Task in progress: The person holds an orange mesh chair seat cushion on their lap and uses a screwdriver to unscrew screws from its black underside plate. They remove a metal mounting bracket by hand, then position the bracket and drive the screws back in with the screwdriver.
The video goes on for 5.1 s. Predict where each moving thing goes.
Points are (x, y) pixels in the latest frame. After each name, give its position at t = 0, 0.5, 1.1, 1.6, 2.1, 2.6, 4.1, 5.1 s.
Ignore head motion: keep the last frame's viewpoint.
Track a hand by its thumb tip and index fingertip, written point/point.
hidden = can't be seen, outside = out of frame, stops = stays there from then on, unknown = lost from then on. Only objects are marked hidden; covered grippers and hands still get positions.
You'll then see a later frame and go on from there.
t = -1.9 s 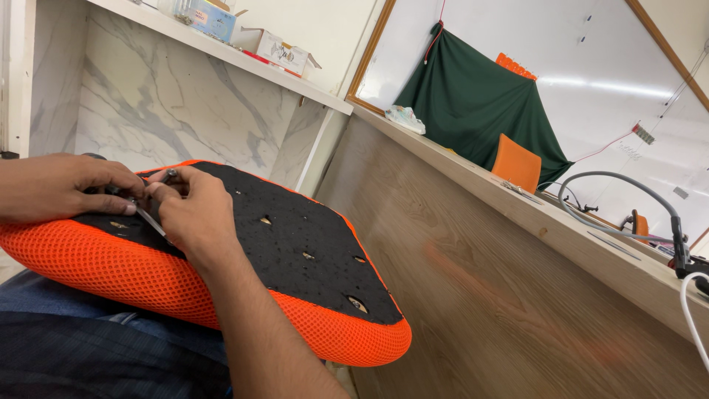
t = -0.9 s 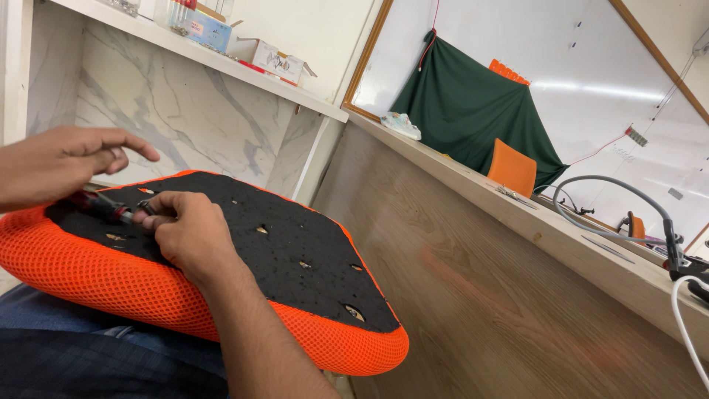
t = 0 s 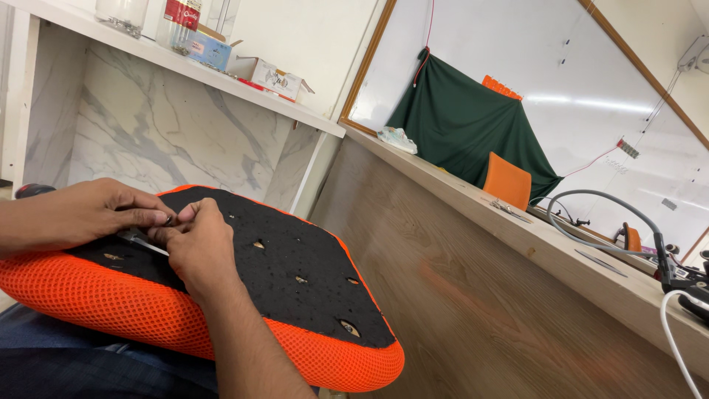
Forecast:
red and black screwdriver: (124, 234) (142, 242) hidden hidden hidden hidden (204, 154) (180, 152)
dark metal screw: (174, 221) (164, 222) hidden hidden hidden hidden (123, 245) (120, 249)
left hand: (171, 217)/(176, 227) (152, 232)/(153, 240) (144, 220)/(147, 215) (135, 217)/(145, 214) (142, 224)/(140, 220) (138, 210)/(139, 209) (112, 189)/(134, 186) (126, 232)/(137, 224)
right hand: (155, 230)/(180, 221) (161, 222)/(170, 215) (134, 251)/(126, 229) (104, 255)/(132, 257) (98, 247)/(142, 259) (121, 234)/(125, 231) (163, 192)/(158, 188) (128, 199)/(141, 200)

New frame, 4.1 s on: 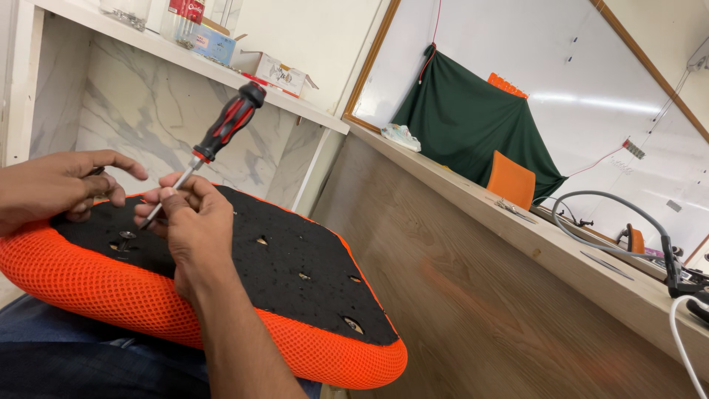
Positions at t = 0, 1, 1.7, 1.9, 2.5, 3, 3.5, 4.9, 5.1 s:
red and black screwdriver: (207, 150) (184, 147) (176, 142) (174, 143) (162, 141) (170, 145) (163, 140) stops
left hand: (115, 183)/(136, 181) (129, 226)/(140, 218) (131, 228)/(137, 224) (133, 229)/(141, 225) (129, 234)/(131, 229) (127, 231)/(138, 227) (128, 235)/(130, 223) (131, 233)/(133, 223) (134, 231)/(136, 224)
right hand: (166, 187)/(161, 183) (131, 194)/(144, 195) (149, 179)/(133, 172) (141, 179)/(134, 180) (131, 183)/(136, 186) (139, 175)/(124, 178) (139, 188)/(137, 189) (142, 182)/(133, 181) (139, 180)/(131, 180)

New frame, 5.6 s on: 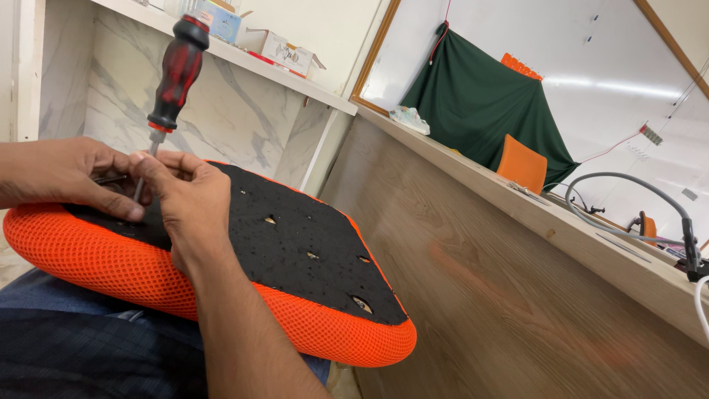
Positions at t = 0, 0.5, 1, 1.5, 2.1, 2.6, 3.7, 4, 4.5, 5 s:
orange mesh seat cushion with black underside: (248, 260) (249, 259) (248, 258) (249, 260) (247, 260) (247, 261) (248, 261) (241, 260) (210, 253) (203, 250)
red and black screwdriver: (164, 115) (169, 118) (170, 120) (165, 118) (165, 122) (157, 119) (159, 121) (191, 135) (359, 222) (367, 254)
left hand: (133, 211)/(136, 202) (139, 211)/(146, 200) (141, 214)/(142, 202) (139, 214)/(148, 202) (136, 218)/(143, 207) (133, 216)/(135, 202) (132, 218)/(133, 209) (146, 221)/(151, 215) (145, 207)/(137, 206) (117, 189)/(104, 183)
right hand: (139, 158)/(142, 156) (149, 151)/(133, 150) (141, 154)/(148, 159) (147, 155)/(134, 151) (141, 155)/(128, 152) (134, 158)/(142, 161) (134, 157)/(141, 161) (155, 161)/(159, 169) (358, 245)/(353, 253) (372, 271)/(369, 278)

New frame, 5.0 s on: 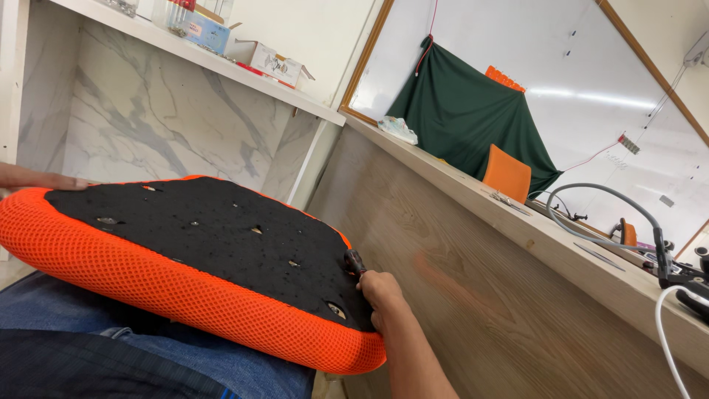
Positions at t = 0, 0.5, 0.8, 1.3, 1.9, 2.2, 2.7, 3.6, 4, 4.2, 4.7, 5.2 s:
orange mesh seat cushion with black underside: (194, 264) (170, 253) (154, 258) (150, 273) (154, 274) (156, 275) (154, 280) (154, 289) stops
red and black screwdriver: (357, 266) (332, 247) (286, 246) (288, 194) (279, 194) (279, 193) (274, 195) (278, 190) (290, 202) (292, 203) (277, 194) (285, 197)
left hand: (107, 203)/(94, 197) (103, 195)/(91, 189) (117, 192)/(105, 187) (238, 225)/(246, 242) (247, 242)/(249, 253) (249, 244)/(250, 250) (246, 275)/(264, 266) (259, 287)/(260, 283) (264, 291)/(247, 285) (266, 288)/(251, 281) (264, 284)/(261, 283) (266, 292)/(264, 288)
right hand: (362, 282)/(359, 290) (336, 259)/(338, 269) (291, 248)/(301, 268) (274, 215)/(263, 217) (264, 219)/(254, 221) (263, 220)/(254, 222) (253, 227)/(251, 225) (272, 199)/(265, 197) (278, 206)/(273, 216) (263, 218)/(266, 215) (260, 209)/(257, 214) (275, 225)/(268, 225)

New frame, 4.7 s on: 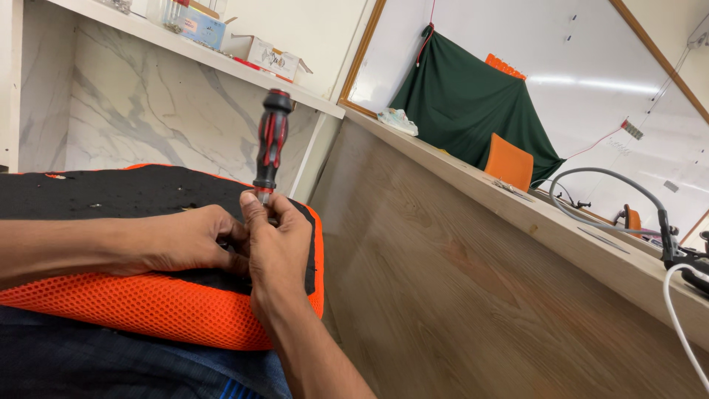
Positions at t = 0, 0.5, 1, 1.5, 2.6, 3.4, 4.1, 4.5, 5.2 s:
right hand: (247, 196)/(244, 201) (263, 212)/(256, 212) (249, 216)/(246, 215) (249, 219)/(252, 214) (255, 218)/(251, 212) (252, 219)/(258, 211) (256, 214)/(248, 209) stops

